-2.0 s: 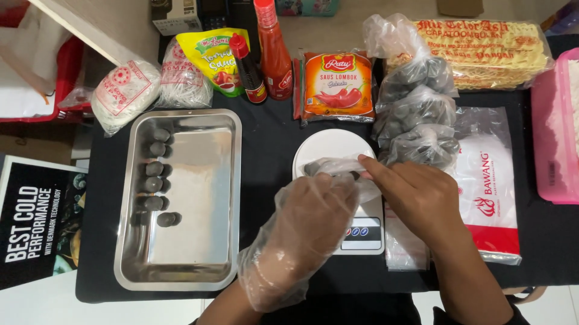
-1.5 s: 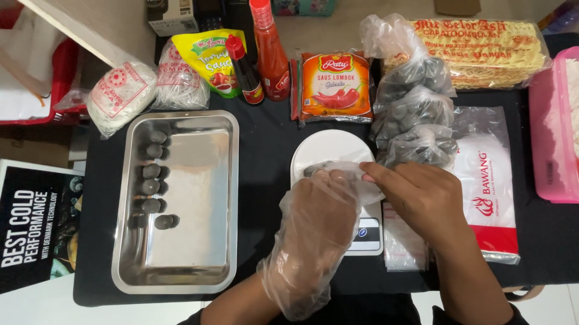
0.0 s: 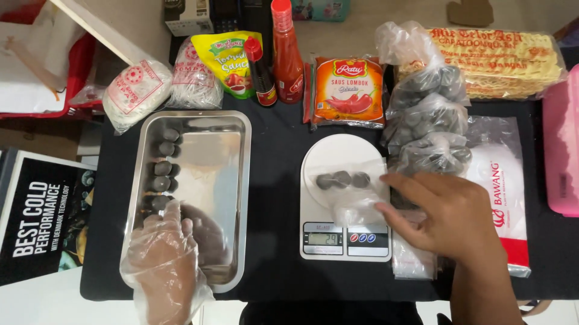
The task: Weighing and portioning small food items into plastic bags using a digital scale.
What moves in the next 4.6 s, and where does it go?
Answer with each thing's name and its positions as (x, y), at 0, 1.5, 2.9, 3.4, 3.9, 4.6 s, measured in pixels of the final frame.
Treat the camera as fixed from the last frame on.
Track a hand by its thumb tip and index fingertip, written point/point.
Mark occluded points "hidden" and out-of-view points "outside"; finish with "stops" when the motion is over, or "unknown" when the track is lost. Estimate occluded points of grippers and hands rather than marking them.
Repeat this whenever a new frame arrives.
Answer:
small clear plastic bag: (348, 190) (377, 188) (372, 182) (374, 180) (375, 185) (360, 186)
left hand: (188, 221)/(177, 208) (366, 196)/(375, 191) (360, 183)/(371, 190) (358, 190)/(365, 187) (366, 178)/(361, 190) (343, 187)/(329, 174)
right hand: (380, 201)/(386, 181) (389, 183)/(387, 177) (387, 185)/(389, 175) (391, 183)/(394, 173) (401, 183)/(402, 174) (379, 186)/(388, 182)

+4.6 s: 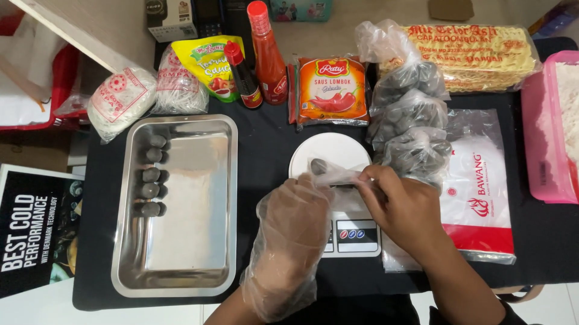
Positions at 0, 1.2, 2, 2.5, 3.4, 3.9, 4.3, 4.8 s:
small clear plastic bag: (342, 182) (348, 186) (354, 184) (346, 185) (333, 187) (333, 187) (333, 184) (331, 180)
dark grey food ball: (151, 209) (151, 209) (151, 209) (151, 209) (151, 209) (155, 210) (163, 211) (241, 201)
left hand: (325, 184)/(311, 173) (341, 193)/(338, 193) (344, 190)/(350, 183) (318, 190)/(335, 173) (143, 210)/(136, 195) (158, 211)/(144, 199) (140, 244)/(154, 200) (330, 202)/(337, 190)
right hand: (360, 182)/(368, 177) (367, 187)/(367, 171) (370, 188)/(363, 169) (365, 196)/(361, 164) (366, 186)/(371, 171) (359, 192)/(363, 175) (358, 183)/(356, 176) (355, 186)/(353, 179)

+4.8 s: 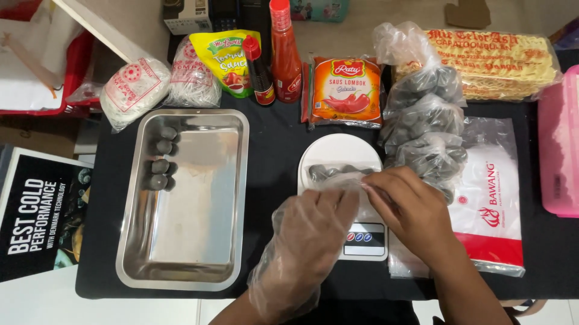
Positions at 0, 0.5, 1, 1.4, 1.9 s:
small clear plastic bag: (344, 181) (350, 187) (346, 188) (345, 192) (349, 192)
dark grey food ball: (253, 196) (332, 191) hidden hidden hidden
left hand: (342, 202)/(350, 191) (342, 191)/(332, 171) (333, 179)/(330, 184) (329, 196)/(333, 181) (338, 192)/(329, 165)

